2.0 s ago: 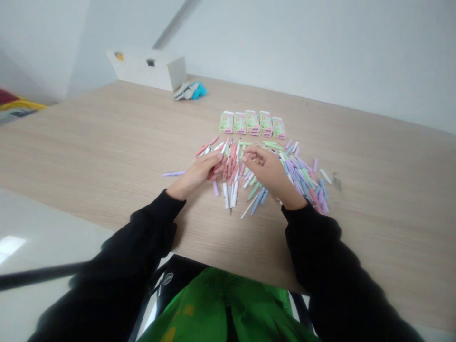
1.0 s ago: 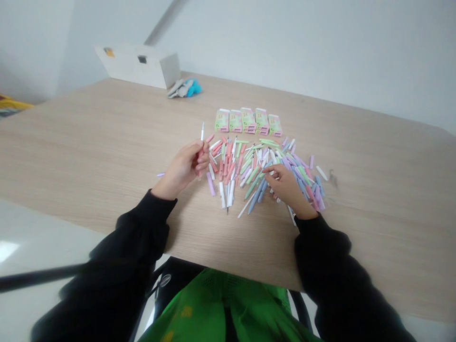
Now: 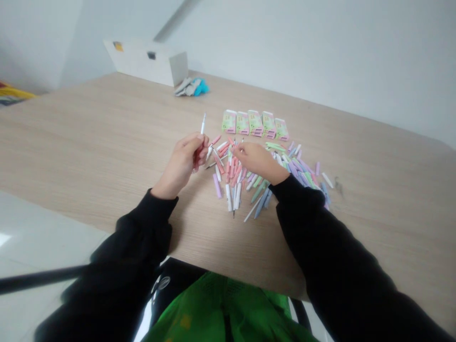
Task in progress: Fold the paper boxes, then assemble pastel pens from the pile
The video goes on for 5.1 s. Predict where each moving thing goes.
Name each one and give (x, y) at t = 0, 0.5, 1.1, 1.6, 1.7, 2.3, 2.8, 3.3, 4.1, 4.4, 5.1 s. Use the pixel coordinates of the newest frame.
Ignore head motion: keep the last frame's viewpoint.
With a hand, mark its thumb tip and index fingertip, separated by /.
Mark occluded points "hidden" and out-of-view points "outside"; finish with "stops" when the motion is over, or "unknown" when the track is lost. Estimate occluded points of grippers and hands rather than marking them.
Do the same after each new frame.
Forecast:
pink pen tip section with white refill: (200, 140) (205, 146) (220, 158) (230, 160) (231, 162) (227, 162) (211, 149) (190, 154) (191, 157) (190, 157) (222, 174)
left hand: (206, 138)/(206, 148) (213, 141)/(210, 153) (228, 157)/(222, 164) (235, 164)/(226, 174) (236, 166)/(227, 175) (232, 167)/(222, 176) (218, 145)/(212, 158) (196, 150)/(193, 165) (197, 153)/(196, 169) (196, 153)/(196, 169) (226, 171)/(218, 192)
right hand: (236, 149)/(240, 161) (333, 291)/(311, 269) (365, 246)/(349, 242) (321, 196)/(320, 200) (317, 196)/(318, 202) (324, 184)/(321, 187) (301, 163)/(298, 166) (256, 167)/(251, 170) (257, 151)/(247, 151) unknown

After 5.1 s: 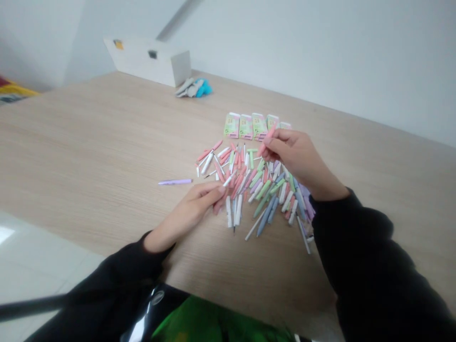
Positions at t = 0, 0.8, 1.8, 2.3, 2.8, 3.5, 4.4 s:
pink pen tip section with white refill: (222, 190) (257, 213) (267, 223) (269, 225) (266, 222) (264, 221) (257, 225)
pink pen barrel: (266, 142) (309, 181) (301, 214) (302, 216) (292, 212) (291, 210) (286, 208)
left hand: (227, 187)/(217, 210) (264, 211)/(250, 236) (272, 226)/(271, 232) (275, 226)/(269, 241) (276, 230)/(264, 225) (279, 231)/(263, 225) (268, 206)/(267, 218)
right hand: (262, 142)/(262, 153) (302, 183)/(296, 190) (291, 219)/(287, 224) (290, 226)/(286, 225) (284, 221)/(280, 219) (285, 218)/(279, 215) (277, 217)/(274, 216)

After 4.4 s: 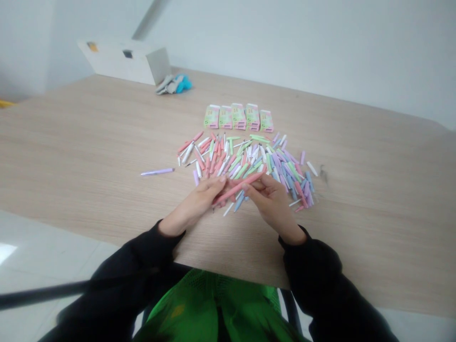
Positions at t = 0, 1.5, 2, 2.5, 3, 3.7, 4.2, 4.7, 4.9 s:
pink pen tip section with white refill: (225, 197) (222, 205) (234, 191) (231, 190) (242, 202) (248, 211) stops
left hand: (232, 178)/(237, 192) (233, 189)/(233, 216) (238, 189)/(231, 208) (239, 190)/(237, 201) (241, 211)/(252, 203) (246, 236)/(258, 218) (245, 232)/(258, 218) (244, 222)/(257, 216) (243, 228)/(255, 216)
right hand: (240, 187)/(241, 188) (241, 189)/(234, 184) (243, 183)/(237, 183) (245, 181)/(242, 186) (260, 171)/(258, 177) (256, 176)/(252, 178) stops

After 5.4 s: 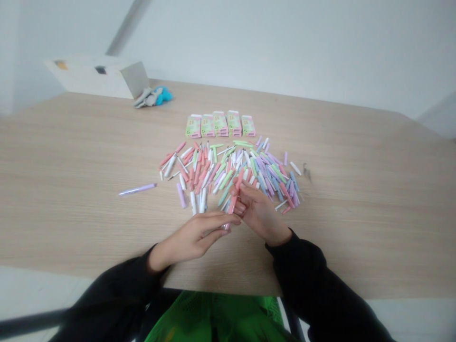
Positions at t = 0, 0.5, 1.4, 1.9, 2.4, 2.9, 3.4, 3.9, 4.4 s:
pink pen barrel: (237, 187) (235, 192) (234, 196) (234, 195) (233, 195) (233, 195) (234, 193) stops
left hand: (228, 231)/(243, 224) (231, 236)/(245, 223) (229, 239)/(243, 226) (230, 238)/(245, 229) (231, 237)/(244, 228) (230, 236)/(243, 228) (229, 241)/(243, 227) (228, 234)/(243, 227) (229, 235)/(244, 224)
right hand: (237, 184)/(234, 184) (234, 186)/(232, 186) (233, 188)/(229, 189) (233, 187)/(230, 188) (233, 188)/(232, 188) (233, 189)/(231, 189) (234, 189)/(230, 188) (234, 191)/(232, 190) (234, 194)/(231, 192)

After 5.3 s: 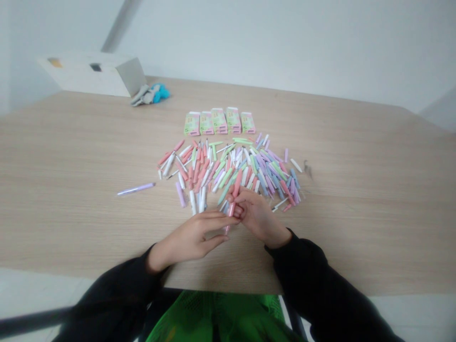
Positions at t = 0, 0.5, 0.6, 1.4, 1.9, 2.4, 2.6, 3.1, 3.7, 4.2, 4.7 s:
right hand: (235, 203)/(232, 194) (233, 199)/(232, 195) (232, 200)/(231, 196) (236, 195)/(231, 193) (235, 195)/(230, 194) (233, 195)/(227, 192) (233, 196)/(227, 193) (232, 198)/(228, 194) (232, 198)/(227, 194) (230, 192)/(225, 192) (228, 193)/(223, 193)

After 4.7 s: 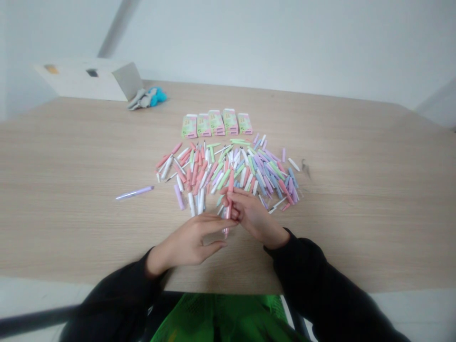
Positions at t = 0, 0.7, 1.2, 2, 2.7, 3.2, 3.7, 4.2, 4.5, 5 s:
pink pen tip section with white refill: (227, 224) (225, 223) (227, 224) outside (30, 189) (24, 193) stops
pink pen barrel: (230, 188) (230, 189) (231, 189) (22, 163) (56, 171) (52, 172) stops
purple pen: (135, 193) (135, 193) (135, 193) (135, 193) (135, 193) (139, 191) (160, 183) (159, 184) (142, 180) (155, 185)
left hand: (226, 241)/(239, 224) (226, 236)/(238, 228) (225, 238)/(237, 217) (36, 180)/(27, 177) (75, 182)/(47, 171) (150, 189)/(144, 182) (172, 179)/(173, 188) (167, 182)/(172, 185) (153, 177)/(154, 181) (164, 187)/(162, 190)
right hand: (226, 194)/(221, 194) (226, 195)/(222, 196) (227, 192)/(222, 193) (214, 210)/(211, 218) (220, 211)/(216, 216) (224, 205)/(219, 210) (224, 205)/(220, 210) (224, 209)/(218, 214) (224, 210)/(218, 215) (236, 197)/(230, 200)

